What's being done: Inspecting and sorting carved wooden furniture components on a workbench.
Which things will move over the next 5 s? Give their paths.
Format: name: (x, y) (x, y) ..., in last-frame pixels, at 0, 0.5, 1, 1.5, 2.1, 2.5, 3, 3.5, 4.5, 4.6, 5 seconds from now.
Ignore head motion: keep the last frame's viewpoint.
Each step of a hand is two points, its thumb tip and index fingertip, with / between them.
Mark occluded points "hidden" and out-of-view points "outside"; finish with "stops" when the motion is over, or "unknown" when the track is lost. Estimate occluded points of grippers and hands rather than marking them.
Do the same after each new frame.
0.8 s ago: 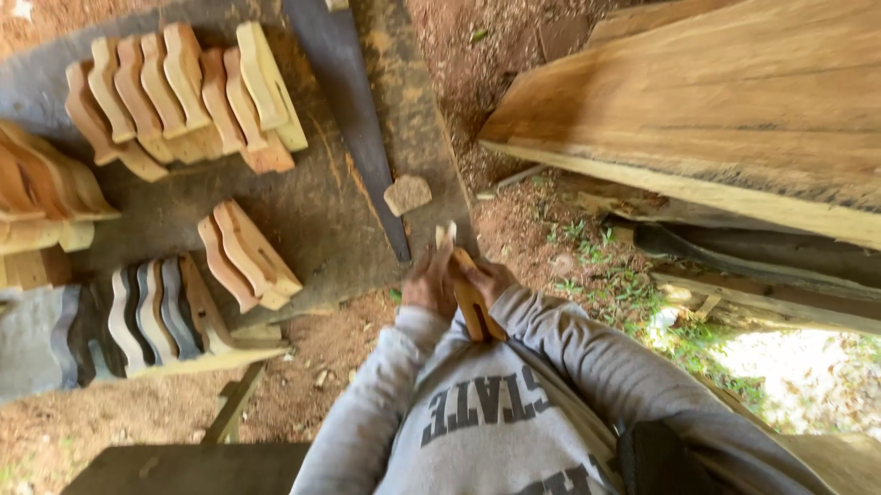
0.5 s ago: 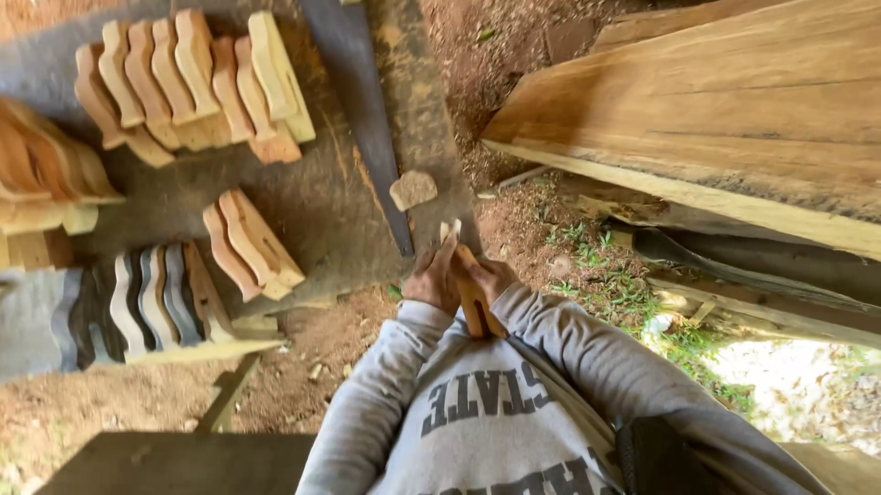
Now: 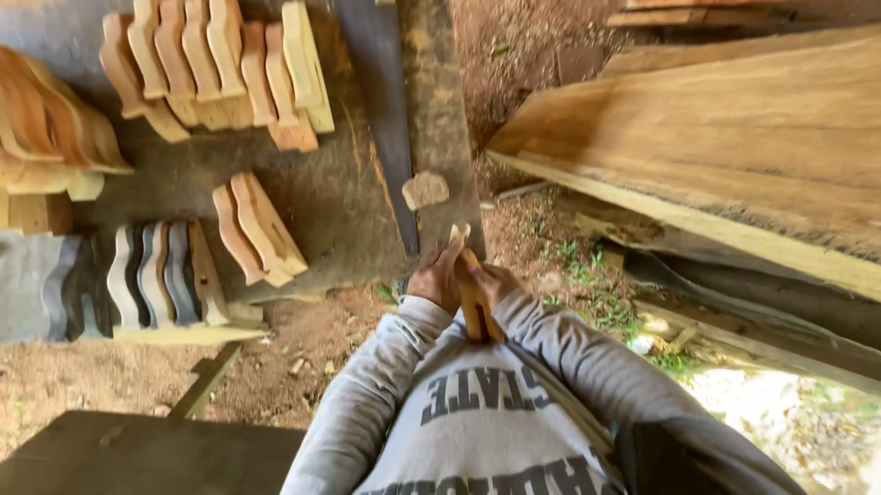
small folded piece of sandpaper: (458, 235) (457, 244) (426, 252) (455, 249) hidden hidden hidden (442, 259) (452, 245) (453, 243) hidden
left hand: (454, 274)/(464, 245) (451, 278)/(460, 248) (432, 282)/(438, 257) (457, 283)/(455, 254) (455, 268)/(462, 246) (453, 278)/(461, 252) (455, 271)/(461, 246) (441, 267)/(438, 259) (458, 245)/(448, 255) (459, 242)/(448, 252) (457, 249)/(446, 260)
right hand: (467, 265)/(467, 281) (473, 271)/(471, 288) (477, 273)/(475, 283) (472, 273)/(468, 280) (464, 271)/(466, 276) (469, 270)/(465, 273) (459, 263)/(458, 278) (461, 277)/(467, 279) (458, 291)/(466, 281) stops

